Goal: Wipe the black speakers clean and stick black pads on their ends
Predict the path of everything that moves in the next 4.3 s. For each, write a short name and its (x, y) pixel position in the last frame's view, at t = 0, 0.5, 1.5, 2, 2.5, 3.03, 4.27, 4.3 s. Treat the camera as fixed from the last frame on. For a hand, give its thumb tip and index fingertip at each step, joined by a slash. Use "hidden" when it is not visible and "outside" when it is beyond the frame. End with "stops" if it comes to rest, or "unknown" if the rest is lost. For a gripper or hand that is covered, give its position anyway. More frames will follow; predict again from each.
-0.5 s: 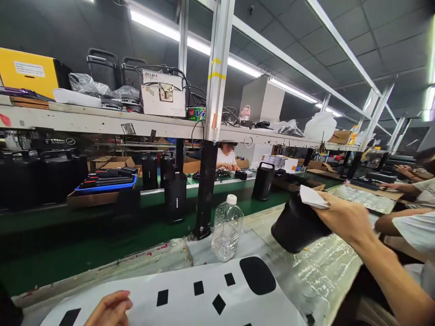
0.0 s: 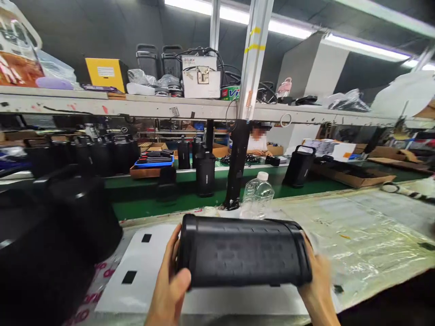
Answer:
black speaker with handle: (285, 234) (216, 261) (209, 241) (210, 249) (201, 263) (204, 249) (212, 250) (211, 250)
white cloth: hidden hidden (265, 242) (274, 241) (262, 228) (337, 206) hidden hidden

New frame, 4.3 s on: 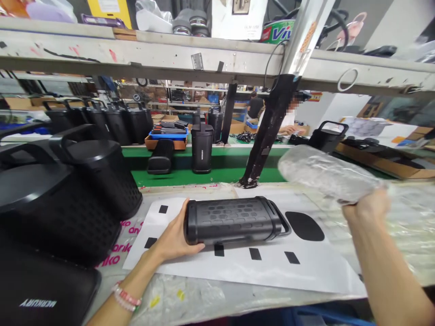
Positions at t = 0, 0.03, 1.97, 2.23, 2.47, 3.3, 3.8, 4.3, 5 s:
white cloth: hidden hidden (187, 286) (271, 250) (191, 208) (186, 207) (193, 188) stops
left hand: (199, 244)/(186, 198) (199, 244)/(186, 198) (195, 244)/(189, 201) (198, 249)/(186, 198) (197, 248)/(195, 208) (197, 246)/(193, 206) (197, 247)/(187, 196) stops

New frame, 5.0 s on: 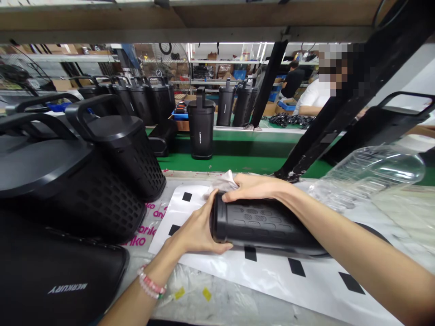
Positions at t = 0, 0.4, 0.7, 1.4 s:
white cloth: (226, 180) (226, 180) (227, 181) (217, 195)
left hand: (227, 246)/(216, 186) (228, 246)/(216, 186) (227, 247)/(215, 187) (228, 243)/(224, 204)
right hand: (222, 198)/(226, 195) (223, 198)/(224, 196) (223, 202)/(223, 196) (223, 215)/(218, 194)

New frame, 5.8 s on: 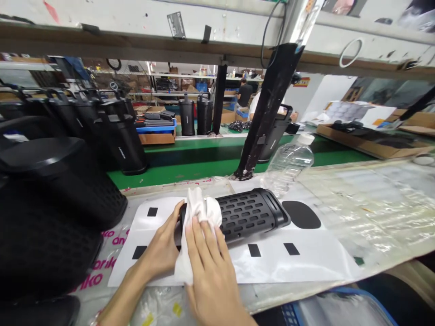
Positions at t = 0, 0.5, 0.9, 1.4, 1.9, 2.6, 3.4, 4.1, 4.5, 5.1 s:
white cloth: (198, 222) (202, 227) (300, 190) (190, 225) (238, 219) (208, 214) (206, 214) (209, 214) (206, 217) (213, 224)
left hand: (189, 241)/(182, 201) (190, 252)/(181, 200) (190, 249)/(180, 200) (185, 241)/(186, 203) (195, 255)/(181, 198) (197, 255)/(183, 199) (198, 256)/(183, 199) stops
right hand: (193, 264)/(186, 223) (201, 261)/(190, 225) (295, 192)/(288, 188) (173, 272)/(166, 241) (239, 213)/(231, 201) (192, 207)/(190, 215) (191, 207)/(188, 215) (192, 202)/(192, 210) (189, 208)/(189, 212) (203, 209)/(197, 215)

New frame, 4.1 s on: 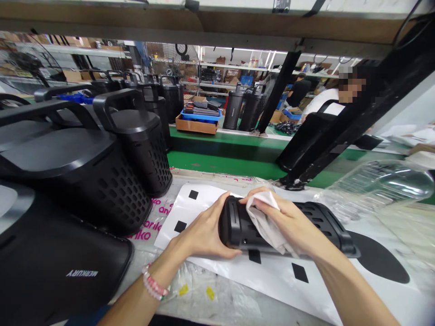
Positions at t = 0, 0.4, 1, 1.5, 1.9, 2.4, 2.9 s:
white cloth: (267, 217) (263, 220) (273, 231) (273, 234) (272, 234) (271, 233) (269, 231)
right hand: (250, 199)/(244, 207) (245, 204)/(240, 208) (264, 210)/(252, 214) (256, 224)/(241, 216) (254, 220)/(239, 211) stops

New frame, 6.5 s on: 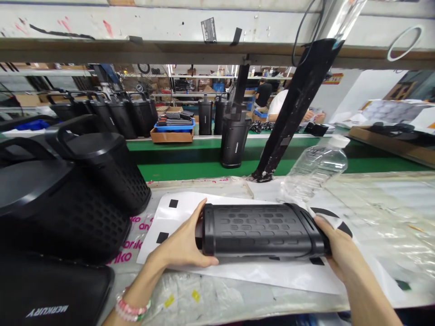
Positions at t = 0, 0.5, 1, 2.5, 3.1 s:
black speaker with handle: (262, 231) (272, 241) (263, 238) (288, 234) (265, 237)
white cloth: (328, 220) (333, 223) (338, 225) (330, 148) (270, 187)
left hand: (214, 263)/(202, 198) (221, 277)/(206, 202) (214, 261)/(206, 200) (279, 243)/(250, 161) (279, 200)/(248, 155)

